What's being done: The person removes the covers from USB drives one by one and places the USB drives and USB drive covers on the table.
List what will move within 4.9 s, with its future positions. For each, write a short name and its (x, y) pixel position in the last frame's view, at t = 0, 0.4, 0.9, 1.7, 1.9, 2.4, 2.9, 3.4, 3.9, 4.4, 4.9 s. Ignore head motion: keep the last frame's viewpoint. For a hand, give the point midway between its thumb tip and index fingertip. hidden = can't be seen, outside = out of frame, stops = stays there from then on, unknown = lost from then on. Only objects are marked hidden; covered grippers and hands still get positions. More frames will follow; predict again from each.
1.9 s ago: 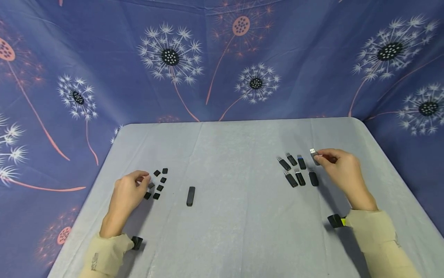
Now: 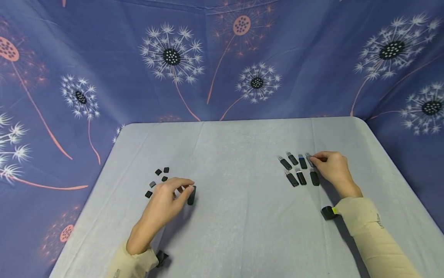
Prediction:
left hand: (196, 188) (197, 186) (199, 186) (193, 186) (189, 187) (184, 193) (190, 193) (187, 189) (185, 192) stops
right hand: (318, 158) (318, 158) (318, 158) (328, 161) (327, 163) (303, 171) (266, 182) (240, 190) (220, 197) (204, 204) (194, 201)

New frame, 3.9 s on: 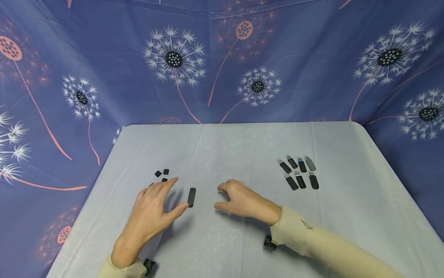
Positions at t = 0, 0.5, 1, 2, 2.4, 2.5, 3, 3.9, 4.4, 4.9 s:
black USB drive: (191, 199) (191, 199) (191, 198) (194, 196) (201, 193) (203, 191) (213, 186) (229, 181) (237, 182) (241, 182)
black USB drive cover: (193, 190) (193, 190) (192, 190) (186, 194) (192, 190) (194, 188) (206, 183) (222, 178) (228, 178) (232, 180)
left hand: (185, 193) (181, 195) (183, 195) (176, 193) (174, 187) (173, 186) (171, 177) (215, 173) (233, 173) (240, 180)
right hand: (220, 199) (205, 207) (194, 203) (193, 197) (200, 198) (202, 196) (213, 191) (228, 185) (234, 185) (237, 185)

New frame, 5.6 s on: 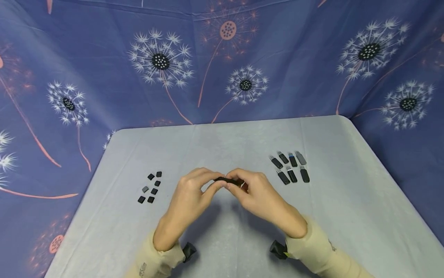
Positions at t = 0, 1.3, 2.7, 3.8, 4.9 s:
black USB drive: (231, 181) (236, 192) (231, 193) stops
left hand: (230, 182) (234, 191) (228, 189) stops
right hand: (227, 186) (228, 198) (223, 194) stops

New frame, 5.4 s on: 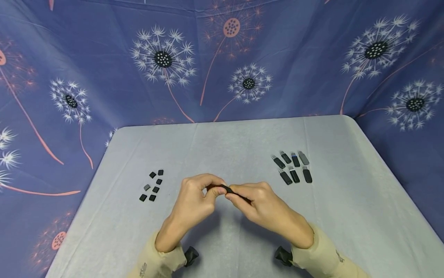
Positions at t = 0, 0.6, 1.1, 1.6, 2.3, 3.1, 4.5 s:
black USB drive: (235, 194) (262, 184) (271, 184) (280, 178) (293, 172) (307, 162) (316, 163)
black USB drive cover: (220, 186) (169, 173) (171, 174) (176, 177) (174, 184) (174, 194) (172, 199)
left hand: (232, 189) (172, 173) (177, 175) (179, 177) (177, 186) (178, 196) (175, 198)
right hand: (228, 195) (260, 189) (269, 185) (280, 183) (299, 176) (315, 166) (325, 163)

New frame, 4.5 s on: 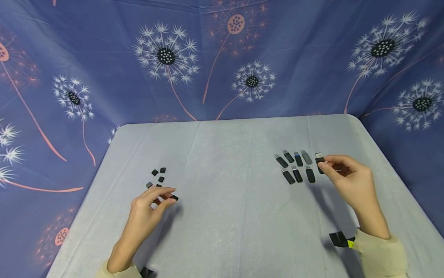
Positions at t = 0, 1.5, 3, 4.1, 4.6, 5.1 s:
black USB drive: (321, 163) (323, 172) (319, 174) stops
black USB drive cover: (174, 198) (169, 199) (149, 199) (144, 190) (142, 186) (144, 179)
left hand: (177, 197) (171, 201) (151, 200) (146, 190) (144, 186) (147, 179)
right hand: (329, 163) (330, 169) (327, 173) (333, 173) (332, 166) (333, 166)

